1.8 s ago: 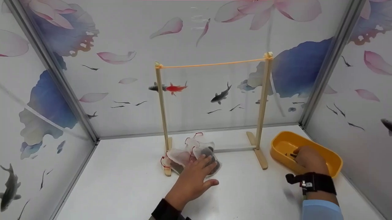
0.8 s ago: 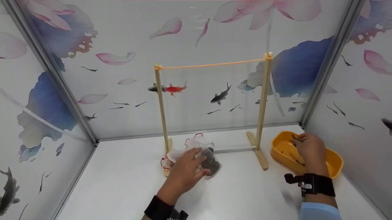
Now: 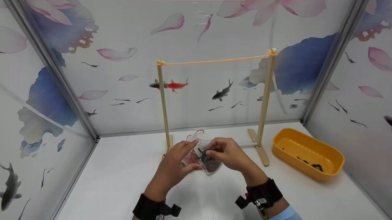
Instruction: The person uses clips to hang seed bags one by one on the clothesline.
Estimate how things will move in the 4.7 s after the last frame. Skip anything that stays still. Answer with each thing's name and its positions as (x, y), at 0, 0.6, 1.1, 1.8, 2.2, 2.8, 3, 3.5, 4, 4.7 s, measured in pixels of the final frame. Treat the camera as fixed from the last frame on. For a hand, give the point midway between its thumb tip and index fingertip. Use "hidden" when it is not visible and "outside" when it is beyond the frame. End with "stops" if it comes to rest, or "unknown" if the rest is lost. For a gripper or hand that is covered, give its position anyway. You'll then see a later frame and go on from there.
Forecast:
dark green clip: (203, 155) (201, 158) (193, 156) (189, 150) (186, 103) (196, 61) (194, 56) (204, 69) (207, 69) (213, 85)
mesh bag of dark brown seeds: (211, 163) (211, 163) (207, 158) (209, 152) (210, 121) (213, 90) (215, 89) (215, 87) (215, 90) (217, 105)
left hand: (203, 154) (201, 158) (193, 156) (189, 150) (183, 103) (193, 58) (192, 56) (203, 63) (209, 67) (190, 128)
right hand: (210, 153) (211, 151) (215, 149) (216, 144) (219, 111) (224, 80) (225, 79) (225, 77) (225, 77) (230, 96)

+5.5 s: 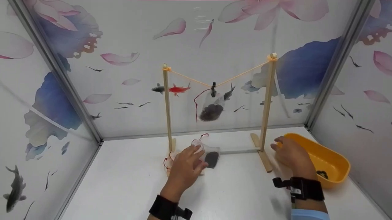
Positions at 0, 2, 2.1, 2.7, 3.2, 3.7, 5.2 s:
dark green clip: hidden hidden (293, 150) (248, 155) (205, 160) (206, 160) (187, 138)
mesh bag of black seeds: (209, 156) (209, 156) (209, 156) (209, 156) (209, 156) (209, 156) (208, 136)
left hand: (208, 157) (227, 175) (225, 172) (212, 156) (213, 159) (205, 160) (183, 138)

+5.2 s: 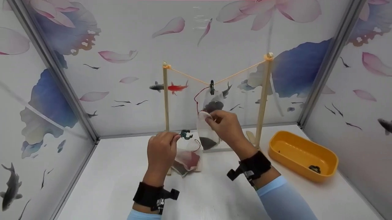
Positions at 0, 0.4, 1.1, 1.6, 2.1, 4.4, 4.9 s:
dark green clip: (186, 134) (194, 82) (198, 79) (202, 79) (202, 86) stops
mesh bag of black seeds: (207, 133) (201, 106) (202, 103) (204, 102) (205, 111) stops
left hand: (182, 134) (190, 84) (196, 73) (201, 78) (202, 91) (223, 169) (228, 175)
right hand: (209, 121) (209, 98) (213, 92) (213, 90) (213, 96) unknown

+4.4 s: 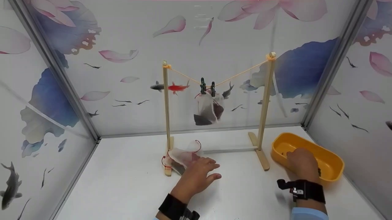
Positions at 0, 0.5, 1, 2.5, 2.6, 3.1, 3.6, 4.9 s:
dark green clip: hidden hidden hidden (205, 154) (204, 155) (183, 147) (178, 146) (210, 78)
mesh bag of red seeds: (187, 158) (187, 158) (187, 158) hidden hidden (190, 160) hidden (227, 104)
left hand: (223, 171) (229, 177) (234, 183) (206, 154) (205, 155) (185, 146) (180, 147) (213, 73)

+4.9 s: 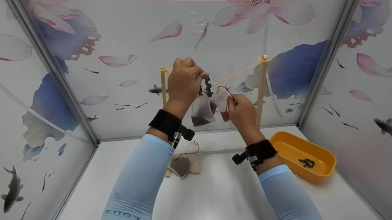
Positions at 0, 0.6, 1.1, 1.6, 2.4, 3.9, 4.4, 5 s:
dark green clip: (206, 80) (216, 81) (216, 83) (217, 79) (223, 86) stops
dark green clip: (307, 163) (307, 163) (307, 163) (307, 163) (307, 163) hidden hidden (289, 135)
left hand: (209, 76) (217, 75) (219, 76) (221, 80) (183, 121) (172, 168) (172, 168) (173, 165)
right hand: (232, 100) (232, 95) (232, 95) (230, 94) (240, 106) unknown

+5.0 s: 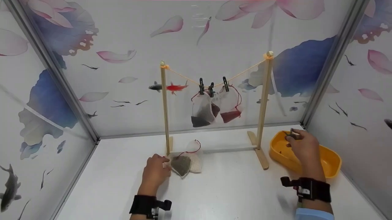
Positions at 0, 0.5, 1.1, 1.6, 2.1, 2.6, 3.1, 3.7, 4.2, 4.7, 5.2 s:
dark green clip: (293, 135) (226, 134) (192, 153) (185, 152) (170, 149) (171, 150) (175, 150) (181, 148) (202, 88) (218, 79) (218, 83)
mesh bag of gray-green seeds: (180, 164) (180, 164) (180, 164) (180, 164) (179, 164) (188, 167) (202, 155) (217, 143) (222, 114) (221, 106) (219, 106)
mesh bag of white seeds: (195, 161) (195, 161) (195, 161) (195, 161) (195, 161) (202, 153) (205, 156) (208, 158) stops
left hand: (173, 164) (190, 148) (195, 153) (185, 154) (171, 152) (173, 154) (175, 153) (180, 150) (199, 90) (217, 75) (218, 79)
right hand: (291, 135) (232, 132) (198, 151) (195, 153) (184, 176) (195, 169) (205, 152) (222, 131) (229, 103) (228, 96) (226, 93)

